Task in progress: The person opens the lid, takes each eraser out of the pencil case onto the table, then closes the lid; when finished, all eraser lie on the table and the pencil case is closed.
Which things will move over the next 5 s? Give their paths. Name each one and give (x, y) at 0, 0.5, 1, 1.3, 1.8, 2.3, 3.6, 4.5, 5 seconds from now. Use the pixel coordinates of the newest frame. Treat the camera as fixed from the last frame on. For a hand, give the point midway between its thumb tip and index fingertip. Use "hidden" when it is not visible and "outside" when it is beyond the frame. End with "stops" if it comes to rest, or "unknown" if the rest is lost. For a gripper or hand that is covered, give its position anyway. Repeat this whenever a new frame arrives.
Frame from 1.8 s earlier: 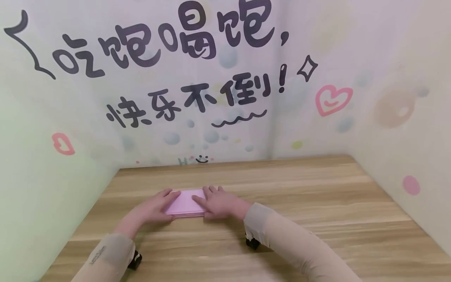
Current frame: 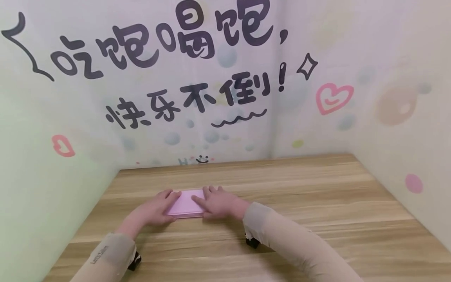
pink pencil case: (188, 204) (189, 204) (188, 204) (187, 205) (188, 205) (187, 203) (193, 198) (194, 194) (194, 194)
left hand: (178, 205) (177, 205) (178, 205) (178, 207) (179, 204) (180, 204) (164, 187) (169, 192) (169, 195)
right hand: (195, 206) (196, 206) (195, 207) (194, 208) (194, 207) (193, 204) (217, 175) (221, 175) (222, 176)

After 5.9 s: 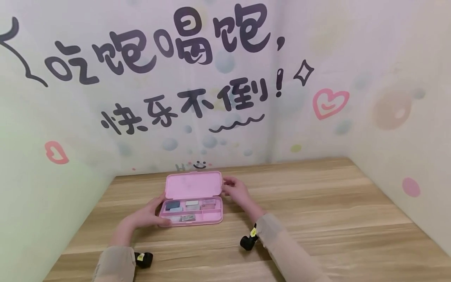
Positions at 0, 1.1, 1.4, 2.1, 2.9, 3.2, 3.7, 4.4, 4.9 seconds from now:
light purple eraser: (209, 202) (209, 202) (209, 202) (209, 202) (211, 191) (220, 192) (240, 186) (249, 189) (248, 190)
right hand: (222, 182) (210, 201) (209, 203) (207, 203) (210, 192) (217, 191) (238, 186) (248, 189) (246, 190)

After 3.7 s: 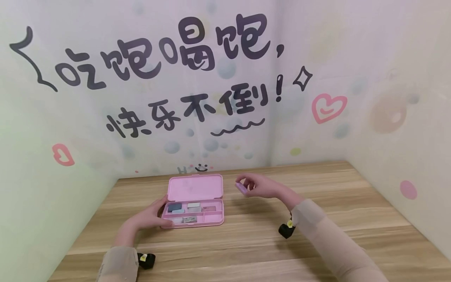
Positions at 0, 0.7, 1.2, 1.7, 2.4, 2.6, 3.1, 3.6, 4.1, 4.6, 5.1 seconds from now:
light purple eraser: (241, 188) (250, 191) (249, 192) (248, 196) (246, 198) stops
right hand: (239, 188) (249, 191) (247, 192) (245, 196) (244, 199) (244, 200) (244, 200) (241, 195) (224, 194) (210, 198) (209, 203)

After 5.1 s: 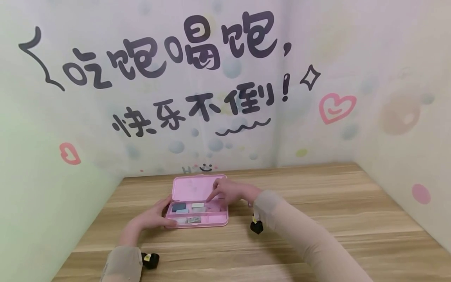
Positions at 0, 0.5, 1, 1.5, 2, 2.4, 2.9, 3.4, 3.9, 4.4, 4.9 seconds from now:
pink eraser: (214, 209) (214, 209) (214, 208) (214, 207) (218, 198) (226, 191) (239, 187) (254, 185) (264, 193) (265, 198) (264, 200)
right hand: (213, 203) (212, 206) (212, 207) (214, 207) (219, 196) (226, 191) (239, 188) (254, 186) (265, 194) (266, 199) (265, 201)

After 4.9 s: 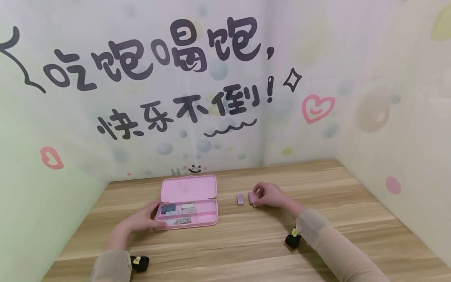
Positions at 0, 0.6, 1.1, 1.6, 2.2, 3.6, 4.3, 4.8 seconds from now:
white eraser: (187, 206) (187, 206) (187, 206) (187, 206) (187, 206) (188, 206) (190, 201) (201, 199)
right hand: (253, 199) (253, 199) (240, 192) (208, 197) (190, 202) (188, 208) (191, 198) (201, 199)

